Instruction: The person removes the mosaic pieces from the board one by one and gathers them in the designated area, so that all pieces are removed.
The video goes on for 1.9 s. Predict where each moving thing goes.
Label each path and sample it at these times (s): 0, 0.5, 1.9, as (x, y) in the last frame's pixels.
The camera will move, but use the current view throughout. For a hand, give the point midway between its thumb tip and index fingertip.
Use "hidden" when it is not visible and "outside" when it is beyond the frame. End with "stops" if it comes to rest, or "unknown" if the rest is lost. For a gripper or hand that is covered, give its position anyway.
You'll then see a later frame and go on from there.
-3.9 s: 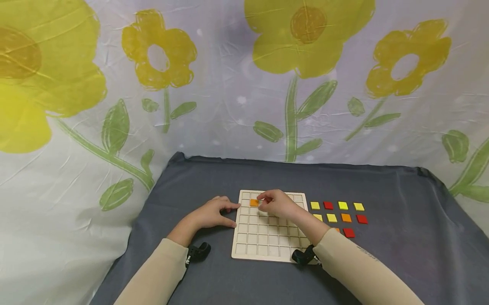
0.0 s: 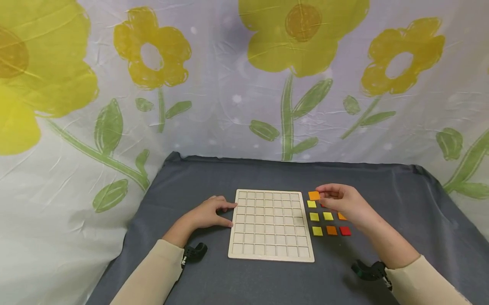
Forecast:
orange square mosaic tile: (314, 196) (336, 204) (364, 231)
right hand: (309, 194) (331, 203) (358, 229)

